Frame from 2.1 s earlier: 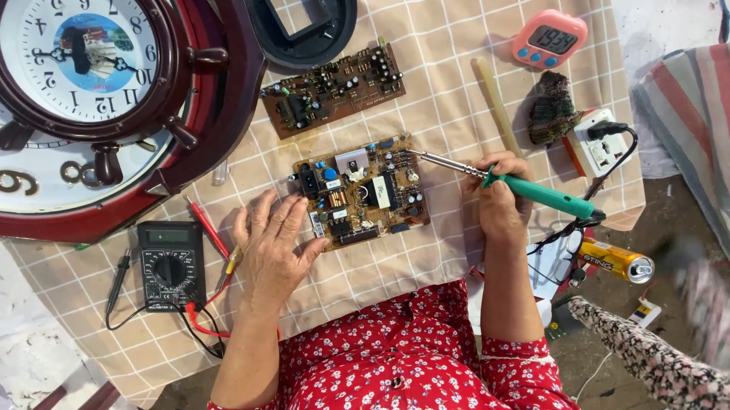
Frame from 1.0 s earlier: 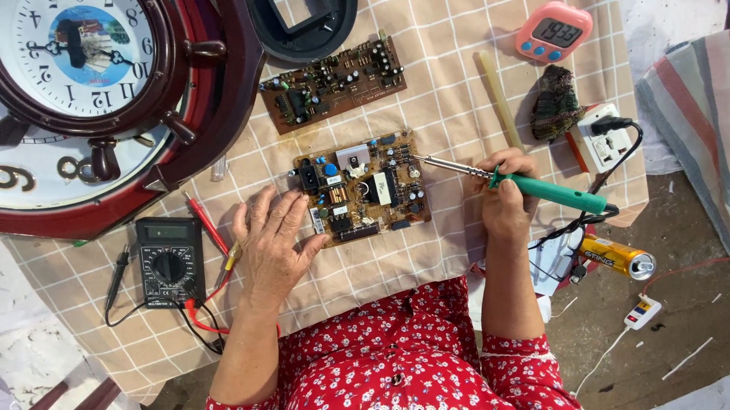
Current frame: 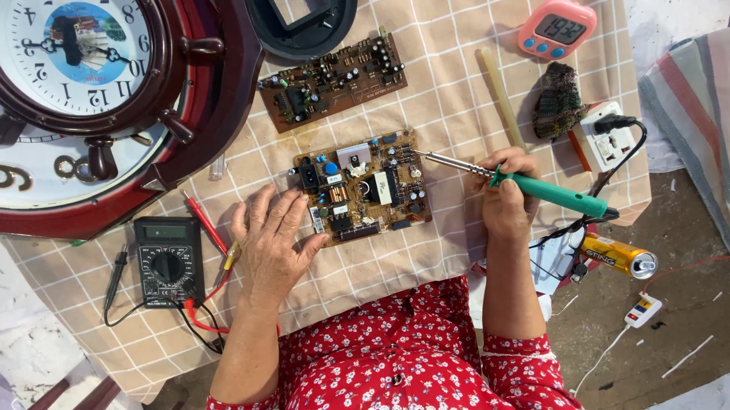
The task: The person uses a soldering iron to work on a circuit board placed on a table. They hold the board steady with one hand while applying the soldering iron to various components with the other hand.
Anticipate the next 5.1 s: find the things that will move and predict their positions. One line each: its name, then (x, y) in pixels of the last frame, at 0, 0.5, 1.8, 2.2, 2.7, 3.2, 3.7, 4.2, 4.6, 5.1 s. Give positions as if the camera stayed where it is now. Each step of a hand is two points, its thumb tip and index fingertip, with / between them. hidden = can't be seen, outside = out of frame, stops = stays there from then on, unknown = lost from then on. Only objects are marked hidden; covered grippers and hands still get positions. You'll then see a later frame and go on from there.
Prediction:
green-handled soldering iron: (511, 180) (522, 178) (524, 187) (522, 186) (524, 198) (524, 203) (521, 202) (512, 206) (530, 207) (510, 207)
right hand: (511, 181)/(508, 173) (524, 177)/(519, 169) (529, 185)/(521, 180) (527, 184)/(517, 179) (529, 198)/(522, 192) (531, 201)/(523, 195) (527, 202)/(520, 196) (512, 207)/(508, 202) (535, 203)/(527, 199) (512, 209)/(505, 203)

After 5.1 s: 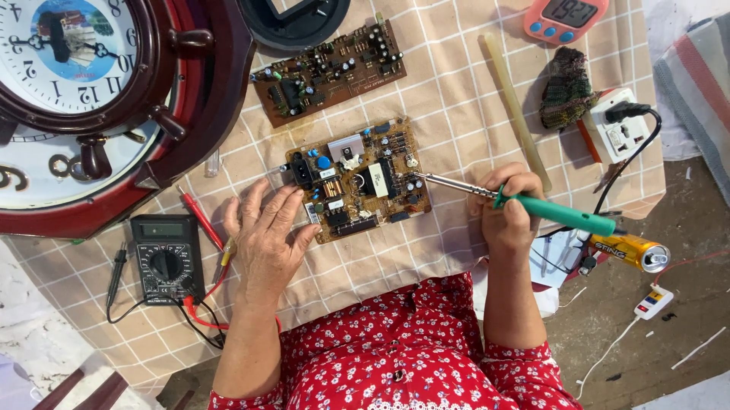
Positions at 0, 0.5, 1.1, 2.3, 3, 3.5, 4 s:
green-handled soldering iron: (513, 200) (524, 205) (517, 206) (514, 219) (515, 217) (514, 216) (524, 215)
right hand: (516, 202)/(509, 196) (526, 205)/(518, 200) (519, 208)/(513, 202) (510, 224)/(507, 217) (510, 222)/(505, 215) (513, 221)/(506, 213) (528, 215)/(519, 210)

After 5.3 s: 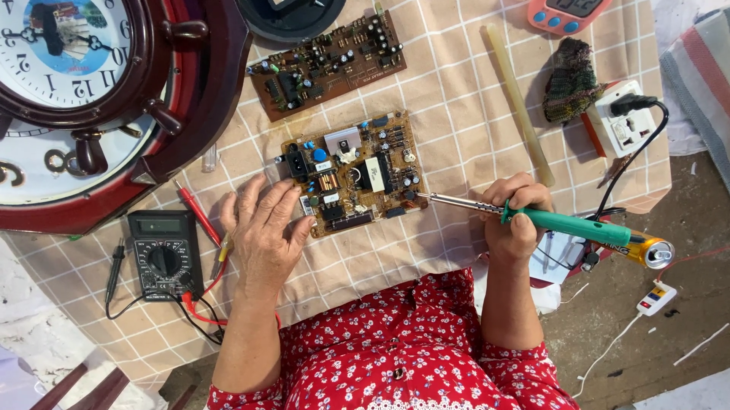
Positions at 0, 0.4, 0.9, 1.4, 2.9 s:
green-handled soldering iron: (521, 214) (521, 212) (521, 211) (529, 211) (526, 196)
right hand: (523, 216)/(517, 207) (524, 213)/(516, 205) (525, 212)/(517, 204) (536, 210)/(526, 205) (521, 189)/(509, 181)

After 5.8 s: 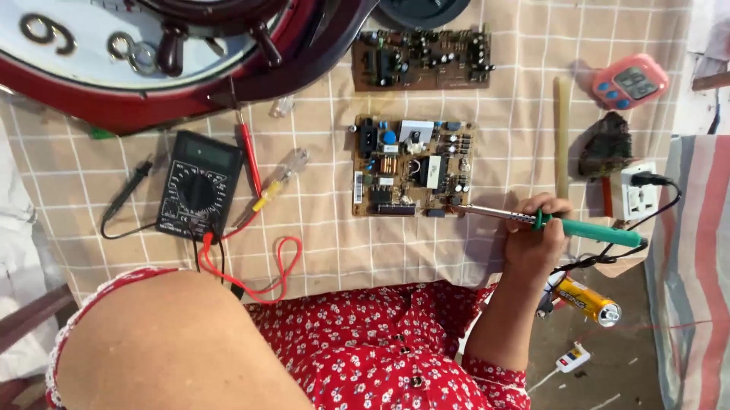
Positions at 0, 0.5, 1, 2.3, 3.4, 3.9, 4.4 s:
green-handled soldering iron: (551, 222) (562, 229) (562, 228) (567, 193) (567, 198) stops
right hand: (558, 220)/(550, 213) (557, 217)/(555, 218) (570, 223)/(559, 217) (573, 187)/(566, 182) (572, 195)/(566, 190) (567, 193)/(562, 188) (563, 194)/(560, 189)

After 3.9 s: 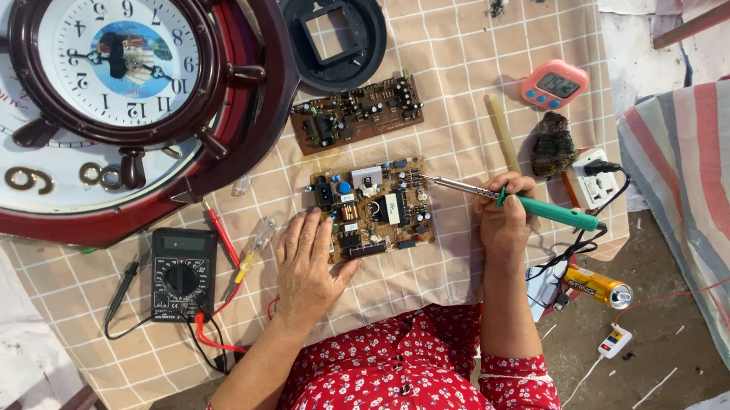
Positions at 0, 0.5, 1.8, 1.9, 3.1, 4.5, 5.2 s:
green-handled soldering iron: (514, 200) (512, 201) (510, 204) (509, 205) (520, 208) (519, 209) (509, 215)
right hand: (515, 197)/(512, 192) (511, 199)/(509, 193) (507, 203)/(507, 197) (507, 206)/(507, 201) (523, 207)/(521, 201) (520, 212)/(517, 205) (508, 216)/(507, 209)

